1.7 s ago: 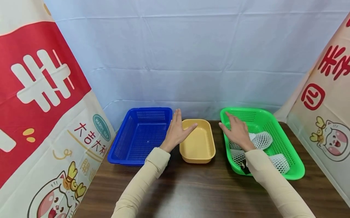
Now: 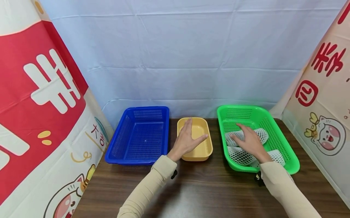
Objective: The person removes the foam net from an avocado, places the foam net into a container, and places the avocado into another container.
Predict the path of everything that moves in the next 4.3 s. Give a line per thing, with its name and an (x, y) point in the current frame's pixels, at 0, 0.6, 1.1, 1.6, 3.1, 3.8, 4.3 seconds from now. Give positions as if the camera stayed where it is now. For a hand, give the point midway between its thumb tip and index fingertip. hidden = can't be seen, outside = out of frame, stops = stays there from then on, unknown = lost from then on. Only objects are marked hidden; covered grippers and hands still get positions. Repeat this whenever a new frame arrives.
left hand: (203, 126) (206, 130) (210, 134) (212, 138) (223, 149) (232, 153) (235, 154)
right hand: (237, 129) (241, 134) (243, 137) (245, 140) (245, 153) (245, 155) (245, 156)

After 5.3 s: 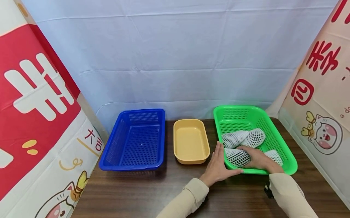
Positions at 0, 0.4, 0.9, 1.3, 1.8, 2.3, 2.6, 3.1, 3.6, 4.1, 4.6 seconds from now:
dark green avocado: (240, 158) (239, 158) (239, 158) (239, 158) (239, 157) (240, 156) (241, 155) (244, 154) (244, 150) (240, 149) (230, 150)
white foam net sleeve: (238, 157) (238, 158) (237, 158) (238, 157) (237, 157) (238, 156) (239, 155) (241, 153) (242, 149) (237, 148) (227, 149)
left hand: (235, 155) (234, 155) (234, 155) (234, 155) (234, 154) (233, 152) (230, 149) (226, 145) (224, 142) (225, 145) (226, 145)
right hand: (242, 158) (241, 159) (241, 158) (241, 158) (242, 158) (243, 158) (245, 157) (247, 155) (248, 151) (242, 149) (233, 150)

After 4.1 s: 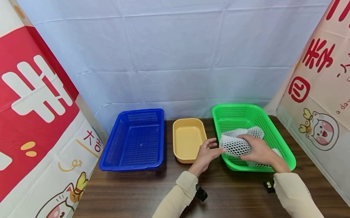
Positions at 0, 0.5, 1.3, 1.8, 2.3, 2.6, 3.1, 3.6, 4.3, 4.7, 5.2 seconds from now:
dark green avocado: (238, 147) (229, 148) (222, 147) (217, 146) (213, 147) (211, 148) (209, 149) (208, 151) (207, 153) (206, 156) (205, 160)
white foam net sleeve: (236, 146) (226, 148) (218, 146) (214, 145) (210, 146) (208, 148) (207, 149) (206, 150) (205, 153) (204, 155) (203, 159)
left hand: (224, 143) (225, 143) (219, 142) (214, 141) (210, 142) (209, 144) (208, 144) (207, 148) (205, 151) (205, 155) (204, 159)
right hand: (241, 147) (232, 148) (223, 144) (220, 143) (218, 140) (216, 143) (215, 146) (214, 148) (212, 151) (211, 154) (210, 158)

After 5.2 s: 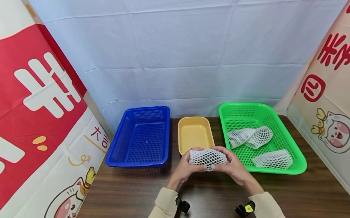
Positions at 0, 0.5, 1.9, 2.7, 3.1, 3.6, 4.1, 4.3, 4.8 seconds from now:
dark green avocado: (210, 159) (208, 164) (202, 181) (201, 184) stops
white foam net sleeve: (208, 159) (206, 163) (201, 181) stops
left hand: (209, 159) (207, 164) (201, 180) (199, 183) (199, 184) (185, 180) (189, 181) (190, 181) (193, 182)
right hand: (216, 158) (214, 163) (208, 179) (207, 182) (208, 182) (207, 181) (214, 179) stops

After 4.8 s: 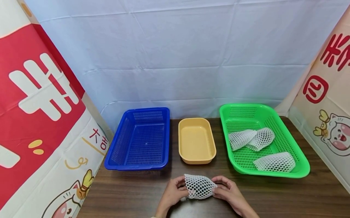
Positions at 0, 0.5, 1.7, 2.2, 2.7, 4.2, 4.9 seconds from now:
dark green avocado: (200, 187) (199, 187) (195, 187) (193, 186) (193, 186) (172, 160) (155, 139)
white foam net sleeve: (200, 187) (200, 187) (205, 188) (206, 187) (207, 186) (203, 157) (198, 143)
left hand: (193, 185) (197, 189) (196, 187) (195, 186) (196, 186) (175, 161) (158, 140)
right hand: (216, 184) (216, 185) (222, 184) (221, 180) (220, 181) (221, 151) (212, 140)

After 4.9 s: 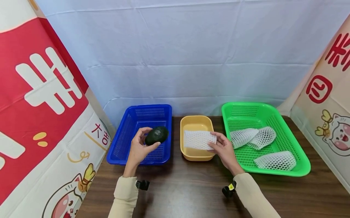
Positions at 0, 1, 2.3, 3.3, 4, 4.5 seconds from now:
dark green avocado: (157, 136) (154, 112) (157, 127) (158, 131) stops
white foam net sleeve: (199, 140) (195, 139) (192, 142) stops
left hand: (160, 136) (158, 112) (162, 128) (163, 129) (165, 129) (163, 126)
right hand: (214, 138) (205, 136) (198, 143) (198, 144) (197, 140) (198, 139)

